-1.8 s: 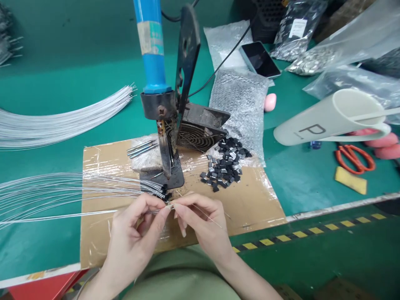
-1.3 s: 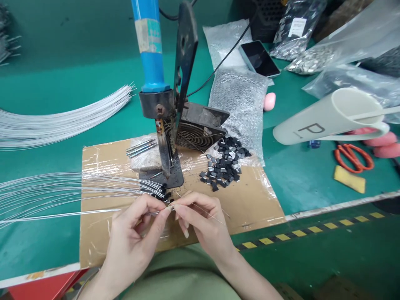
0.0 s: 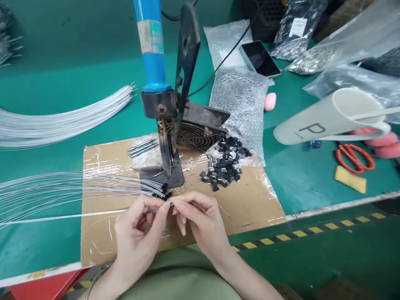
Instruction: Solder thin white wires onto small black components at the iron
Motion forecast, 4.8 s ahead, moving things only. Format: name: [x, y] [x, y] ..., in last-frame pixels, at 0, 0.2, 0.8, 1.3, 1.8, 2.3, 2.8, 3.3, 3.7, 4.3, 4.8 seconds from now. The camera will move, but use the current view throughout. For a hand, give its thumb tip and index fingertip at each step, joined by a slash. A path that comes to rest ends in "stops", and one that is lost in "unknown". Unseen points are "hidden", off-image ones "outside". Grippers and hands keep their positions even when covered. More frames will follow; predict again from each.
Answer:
small black component: hidden hidden hidden hidden hidden hidden hidden hidden hidden [204, 177] [200, 187]
thin silver solder wire: [203, 210] [206, 209] [202, 210] [204, 206] [205, 207] [201, 211] [204, 207] [203, 211] [230, 201] stops
left hand: [163, 204]/[165, 212] [162, 202]/[163, 210] [163, 206]/[165, 212] [165, 209]/[169, 215] [165, 208]/[168, 213] [164, 207]/[166, 211] [165, 209]/[167, 215] [165, 207]/[167, 212] [161, 199]/[162, 199] [163, 199]/[163, 201] [162, 196]/[162, 198]
right hand: [176, 201]/[173, 204] [180, 200]/[173, 197] [173, 205]/[170, 208] [175, 206]/[175, 213] [176, 205]/[175, 211] [177, 204]/[173, 207] [175, 205]/[176, 212] [177, 203]/[174, 208] [224, 185]/[199, 185] [208, 179]/[205, 183] [201, 185]/[200, 183]

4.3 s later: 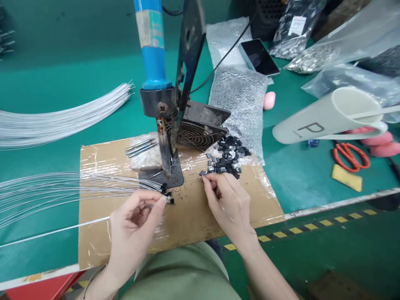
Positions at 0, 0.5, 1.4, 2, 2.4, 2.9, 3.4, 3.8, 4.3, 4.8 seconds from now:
thin white wire pair: [82, 224] [84, 221] [89, 212] [92, 204] [92, 204] [93, 202] [88, 198] [88, 196] [89, 193] [88, 191]
small black component: [204, 177] [199, 187] [182, 197] [178, 198] [178, 199] [180, 196] [173, 187] [172, 184] [172, 181] [172, 180]
thin silver solder wire: [232, 202] [232, 203] [218, 208] [214, 208] [214, 208] [207, 200] [202, 213] [201, 212] [201, 208] [201, 206]
left hand: [163, 199]/[163, 201] [161, 197]/[161, 198] [168, 198]/[168, 203] [169, 200]/[171, 206] [170, 200]/[172, 206] [171, 198]/[171, 203] [167, 191]/[166, 196] [165, 187]/[164, 191] [166, 184]/[164, 187] [166, 182]/[164, 185]
right hand: [208, 179]/[205, 183] [200, 185]/[200, 183] [184, 195]/[182, 193] [178, 200]/[176, 197] [178, 200]/[176, 197] [205, 196]/[191, 180] [188, 201]/[193, 209] [183, 197]/[189, 205] [183, 194]/[189, 203] [184, 193]/[190, 202]

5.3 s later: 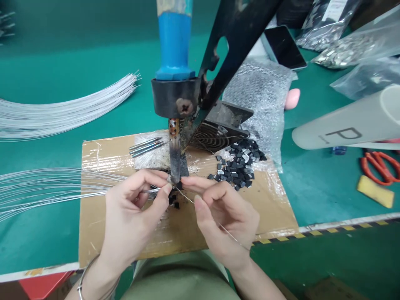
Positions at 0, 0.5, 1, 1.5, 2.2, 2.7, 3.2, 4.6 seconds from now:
thin silver solder wire: [211, 217] [211, 219] [209, 221] [208, 221] [208, 221] [209, 222] [208, 223] [204, 224]
right hand: [191, 200]/[199, 211] [190, 200]/[197, 211] [189, 202]/[194, 212] [188, 202]/[195, 212] [189, 201]/[194, 211] [189, 201]/[194, 211] [188, 201]/[192, 212] [186, 201]/[189, 212]

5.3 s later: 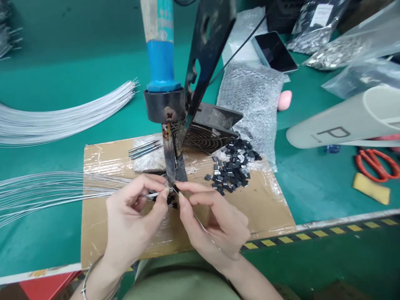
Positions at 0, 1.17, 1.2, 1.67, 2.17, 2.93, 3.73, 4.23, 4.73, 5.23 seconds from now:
thin white wire pair: [84, 197] [39, 196] [39, 196] hidden hidden hidden hidden hidden hidden hidden
thin silver solder wire: [199, 222] [243, 209] [244, 210] [247, 211] [246, 210] [227, 227] [201, 246] [214, 221] [210, 219] [206, 219]
thin white wire pair: hidden hidden hidden hidden [60, 132] [41, 216] [58, 238] [82, 218] [88, 216] [86, 218]
left hand: [167, 191]/[169, 193] [120, 180]/[124, 174] [115, 173]/[118, 166] [95, 126]/[90, 135] [75, 127]/[76, 118] [68, 229]/[57, 228] [131, 240]/[138, 228] [167, 217]/[167, 227] [169, 210]/[169, 217] [170, 211]/[168, 220]
right hand: [182, 199]/[184, 208] [227, 184]/[230, 194] [228, 184]/[230, 194] [232, 182]/[232, 193] [232, 182]/[232, 192] [204, 214]/[199, 223] [171, 236]/[177, 249] [196, 205]/[193, 220] [186, 206]/[174, 209] [176, 213]/[173, 215]

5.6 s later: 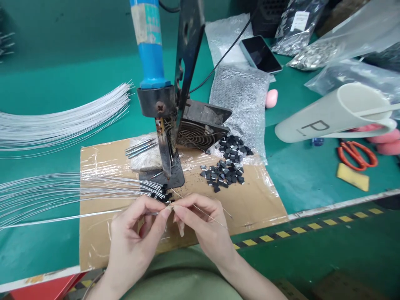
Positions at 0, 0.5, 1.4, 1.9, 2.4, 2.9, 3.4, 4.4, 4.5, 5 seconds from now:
thin silver solder wire: [202, 211] [204, 209] [203, 211] [203, 212] [202, 211] [203, 208] [204, 210] [235, 206] stops
thin white wire pair: [84, 215] [85, 213] [84, 214] [85, 218] [85, 219] [85, 215] [85, 216] [84, 226] [84, 224] [84, 219]
small black component: hidden hidden hidden hidden hidden hidden hidden [203, 173] [201, 173] [203, 183]
left hand: [167, 209]/[167, 222] [168, 211]/[167, 224] [165, 209]/[166, 215] [163, 205]/[164, 211] [164, 205]/[165, 212] [165, 209]/[166, 217] [164, 207]/[166, 213] [162, 203]/[162, 204] stops
right hand: [175, 209]/[172, 212] [176, 211]/[177, 217] [177, 206]/[174, 214] [178, 205]/[171, 205] [172, 206]/[172, 210] [174, 208]/[176, 215] [176, 204]/[175, 212] [206, 173]/[205, 172] [204, 172]/[204, 173] [203, 184]/[204, 185]

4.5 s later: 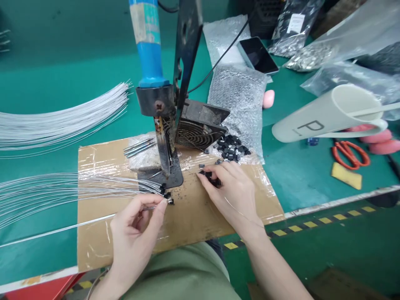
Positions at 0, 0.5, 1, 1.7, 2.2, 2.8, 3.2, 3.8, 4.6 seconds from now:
thin silver solder wire: [231, 205] [233, 203] [222, 208] [217, 217] [217, 218] [217, 224] [218, 224] [212, 216] [203, 210]
thin white wire pair: [82, 223] [83, 219] [85, 214] [89, 209] [90, 209] [90, 209] [91, 209] [91, 207] [88, 196]
small black component: [200, 172] [201, 182] [185, 195] [177, 200] [177, 201] [179, 198] [179, 199] [179, 197] [171, 184]
left hand: [161, 203]/[161, 204] [160, 201]/[162, 205] [162, 200]/[162, 205] [168, 203]/[170, 209] [169, 203]/[170, 209] [170, 200]/[172, 206] [170, 200]/[171, 206] [171, 199]/[172, 205] [164, 188]/[164, 192]
right hand: [202, 171]/[203, 172] [202, 183]/[202, 184] [186, 193]/[184, 190] [181, 200]/[172, 198] [181, 200]/[171, 198] [185, 205]/[178, 193] [185, 205]/[175, 193] [195, 205]/[179, 187] [187, 198]/[193, 205]

